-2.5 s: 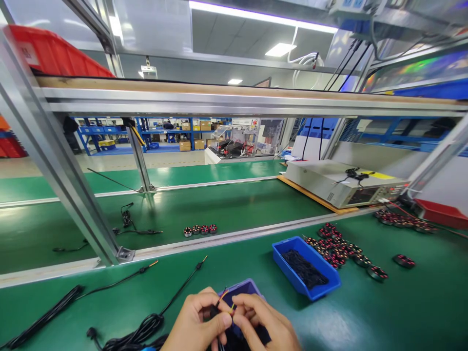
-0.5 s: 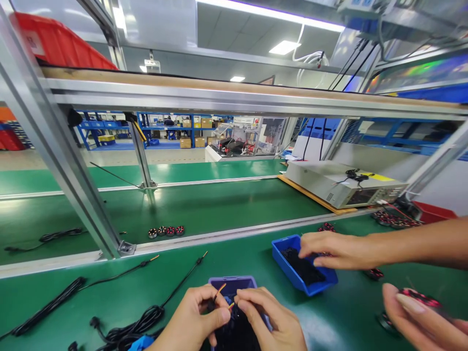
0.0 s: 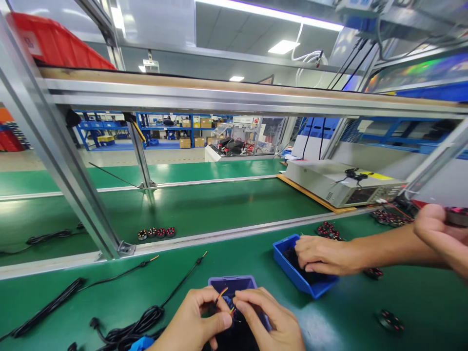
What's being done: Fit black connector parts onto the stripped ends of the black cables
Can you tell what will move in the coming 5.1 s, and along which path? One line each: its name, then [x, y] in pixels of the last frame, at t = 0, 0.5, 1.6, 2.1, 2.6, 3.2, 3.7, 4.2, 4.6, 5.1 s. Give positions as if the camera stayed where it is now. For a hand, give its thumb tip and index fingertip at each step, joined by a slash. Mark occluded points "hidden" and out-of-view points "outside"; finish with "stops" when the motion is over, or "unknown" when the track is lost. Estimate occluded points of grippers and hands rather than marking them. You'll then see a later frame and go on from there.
black cable with stripped ends: [215, 313] [214, 314] [213, 311] [218, 306] [213, 309] [223, 328] [219, 335] [218, 332] [219, 329] [218, 335]
small black connector sleeve: [234, 305] [230, 313] [228, 308] [233, 308] [225, 298] [238, 324] [236, 338] [232, 333] [232, 329] [233, 337]
left hand: [236, 311]/[227, 319] [236, 315]/[227, 320] [234, 312]/[223, 312] [230, 304]/[221, 294] [221, 279]/[222, 295] [231, 303]/[228, 309] [233, 300]/[226, 308] [235, 301]/[227, 312] [234, 302]/[226, 311] [236, 303]/[228, 316]
right hand: [240, 297]/[233, 297] [234, 301]/[223, 303] [230, 305]/[222, 298] [235, 312]/[228, 291] [234, 323]/[233, 320] [231, 325]/[228, 327] [243, 296]/[234, 303] [244, 298]/[238, 298] [240, 305]/[230, 302] [243, 300]/[237, 295]

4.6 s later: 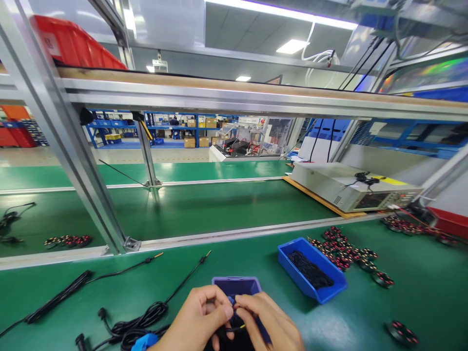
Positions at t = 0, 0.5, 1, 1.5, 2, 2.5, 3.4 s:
small black connector sleeve: [236, 329] [236, 337] [236, 337] [230, 338] [231, 338] [232, 335] [234, 327]
left hand: [239, 302]/[229, 311] [240, 303]/[232, 316] [241, 309]/[230, 318] [239, 308]/[230, 322] [240, 312]/[231, 323] [240, 307]/[230, 321] [237, 310]/[232, 319]
right hand: [244, 305]/[234, 302] [247, 301]/[241, 295] [243, 303]/[237, 303] [248, 303]/[242, 309] [248, 306]/[242, 314] [243, 299]/[241, 305] [241, 307]/[235, 310]

